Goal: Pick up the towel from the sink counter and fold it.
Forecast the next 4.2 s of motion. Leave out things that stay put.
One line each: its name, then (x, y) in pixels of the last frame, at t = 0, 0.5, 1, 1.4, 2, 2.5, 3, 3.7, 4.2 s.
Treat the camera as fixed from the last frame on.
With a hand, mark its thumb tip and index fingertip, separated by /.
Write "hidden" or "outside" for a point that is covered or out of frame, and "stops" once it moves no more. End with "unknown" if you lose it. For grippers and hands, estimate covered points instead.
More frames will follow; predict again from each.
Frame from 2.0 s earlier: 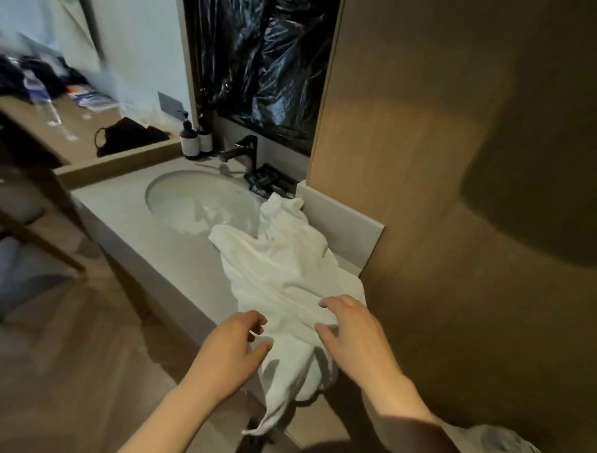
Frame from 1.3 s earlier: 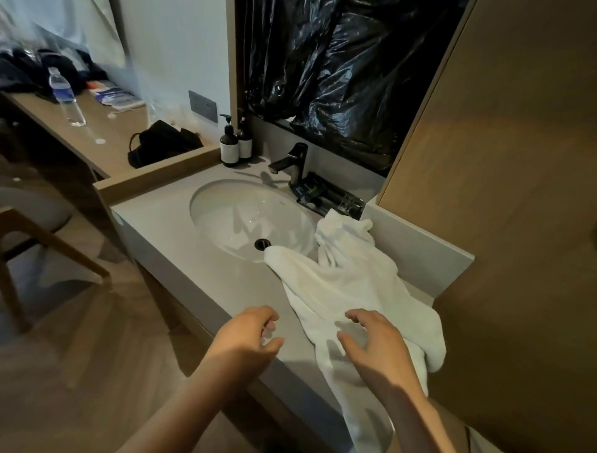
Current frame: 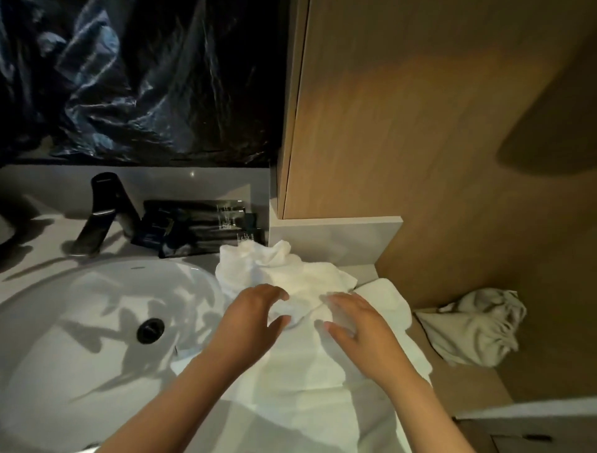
small white hand towel: (285, 276) (293, 289) (289, 293) (293, 274) (343, 221) (314, 305) (323, 304) (350, 290) (354, 309)
left hand: (290, 313)/(289, 292) (293, 308)/(288, 291) (288, 281)/(280, 286) (298, 201)/(290, 209) (386, 20)/(370, 38) (284, 311)/(284, 303) (275, 291)/(280, 304) (298, 240)/(300, 252) (344, 248)/(339, 255)
right hand: (322, 320)/(323, 293) (322, 327)/(331, 317) (327, 299)/(335, 307) (363, 214)/(365, 229) (534, 9)/(516, 45) (382, 300)/(383, 311) (418, 323)/(422, 302) (494, 245)/(485, 246) (420, 269)/(427, 223)

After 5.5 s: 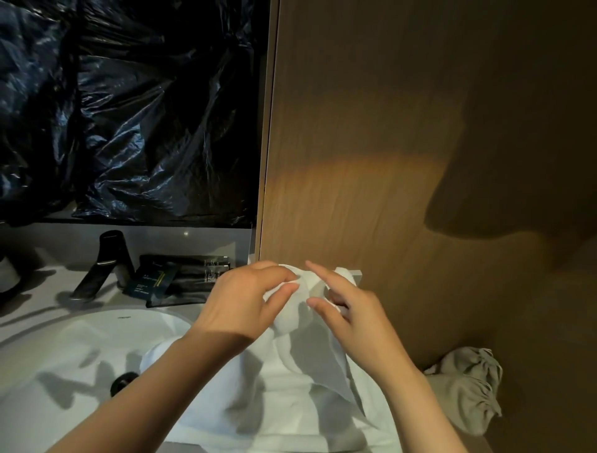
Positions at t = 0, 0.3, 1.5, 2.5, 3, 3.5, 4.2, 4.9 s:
small white hand towel: (280, 360) (278, 362) (288, 359) (294, 364) (293, 373) (296, 376) (239, 300) (251, 296)
left hand: (293, 283)/(298, 281) (296, 284)/(297, 287) (280, 277)/(279, 281) (260, 273)/(274, 274) (269, 282)/(284, 274) (272, 286)/(286, 278) (218, 159)/(228, 157) (197, 155)/(204, 152)
right hand: (308, 296)/(304, 262) (306, 289)/(299, 292) (316, 274)/(309, 277) (298, 288)/(289, 291) (286, 282)/(284, 285) (284, 279)/(284, 284) (312, 257)/(320, 281) (353, 300)/(368, 320)

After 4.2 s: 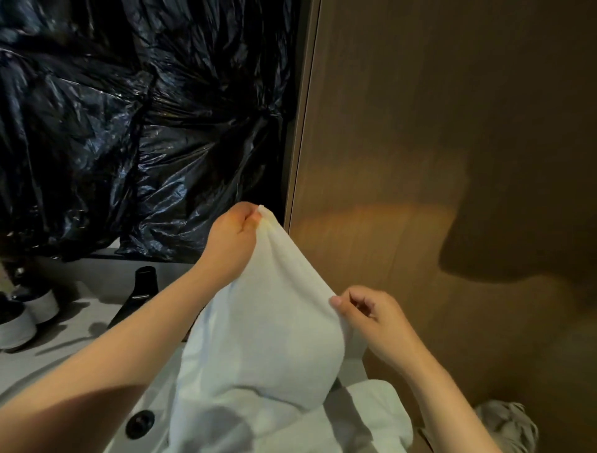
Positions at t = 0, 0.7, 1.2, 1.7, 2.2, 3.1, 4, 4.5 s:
small white hand towel: (266, 336) (274, 333) (304, 274) (320, 263) (298, 340) (300, 372) (341, 320) (354, 298)
left hand: (251, 209)/(259, 207) (232, 204)/(237, 201) (223, 152)/(230, 162) (218, 138)/(229, 143) (307, 262)/(313, 263) (321, 332)/(319, 341) (305, 254)/(290, 275) (282, 249)/(255, 268)
right hand: (333, 298)/(340, 320) (371, 340)/(386, 363) (430, 225)/(427, 228) (441, 195)/(446, 197) (352, 282)/(347, 269) (341, 313)/(331, 320) (424, 179)/(416, 183) (457, 185)/(447, 193)

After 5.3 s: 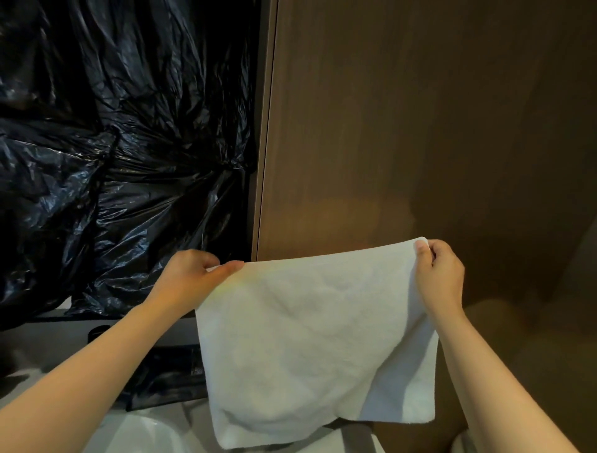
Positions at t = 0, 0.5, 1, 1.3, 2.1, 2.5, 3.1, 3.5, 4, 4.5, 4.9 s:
small white hand towel: (317, 341) (320, 350) (304, 348) (266, 405) (263, 433) (266, 438) (273, 430) (291, 403) (315, 361) (334, 342) (331, 356)
left hand: (241, 260)/(213, 283) (244, 272)/(240, 272) (237, 253)/(230, 260) (285, 319)/(272, 324) (266, 376)/(271, 374) (284, 376)/(277, 366) (282, 385)/(279, 362) (277, 383)/(267, 358) (255, 352)/(248, 357) (237, 326)/(240, 335) (240, 344)/(250, 345)
right hand: (423, 239)/(415, 250) (433, 256)/(425, 267) (418, 275)/(417, 278) (347, 319)/(344, 308) (287, 357)/(277, 359) (303, 347)/(293, 359) (316, 321)/(308, 337) (347, 280)/(337, 293) (393, 228)/(383, 237) (420, 203)/(410, 213) (424, 221)/(417, 226)

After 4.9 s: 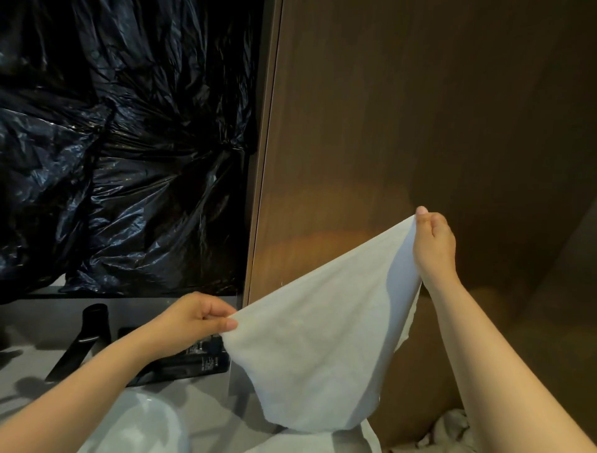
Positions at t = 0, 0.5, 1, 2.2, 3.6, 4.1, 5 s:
small white hand towel: (326, 336) (322, 326) (329, 296) (323, 291) (297, 379) (282, 389) (274, 394)
left hand: (238, 323)/(248, 324) (230, 290)/(225, 305) (228, 201)/(225, 201) (245, 191)/(244, 196) (255, 306)/(258, 298) (267, 315)/(269, 304) (245, 319)/(244, 319)
right hand: (423, 208)/(416, 214) (425, 208)/(417, 216) (451, 191)/(438, 204) (470, 200)/(453, 217) (359, 306)/(353, 321) (316, 323)/(309, 305) (311, 327)/(308, 320)

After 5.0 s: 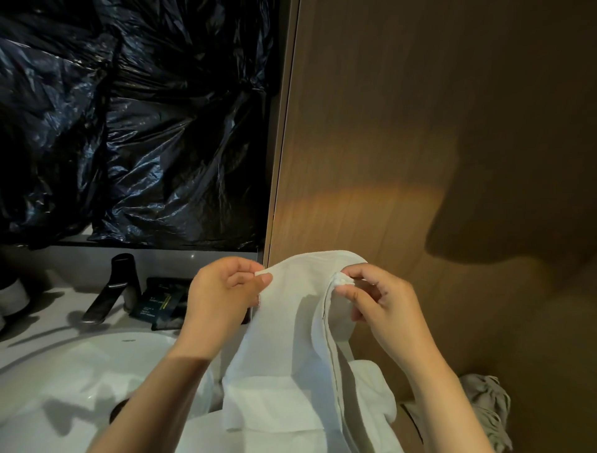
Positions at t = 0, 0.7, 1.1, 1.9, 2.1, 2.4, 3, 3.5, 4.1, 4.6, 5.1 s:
small white hand towel: (294, 350) (295, 353) (298, 353) (300, 347) (303, 338) (309, 300) (302, 292) (322, 291) (304, 302) (293, 324) (328, 313)
left hand: (265, 274)/(264, 273) (294, 271)/(299, 259) (296, 281)/(294, 258) (259, 270)/(260, 244) (263, 262)/(267, 234) (281, 206)/(286, 176) (274, 204)/(278, 175) (290, 201)/(296, 170) (281, 194)/(283, 163) (312, 222)/(307, 190) (301, 276)/(299, 278)
right hand: (335, 286)/(332, 278) (312, 275)/(308, 269) (335, 276)/(333, 264) (373, 277)/(369, 277) (371, 268)/(362, 265) (391, 227)/(378, 233) (369, 250)/(357, 237) (390, 222)/(398, 192) (399, 228)/(391, 238) (341, 213)/(336, 228) (383, 189)/(373, 200)

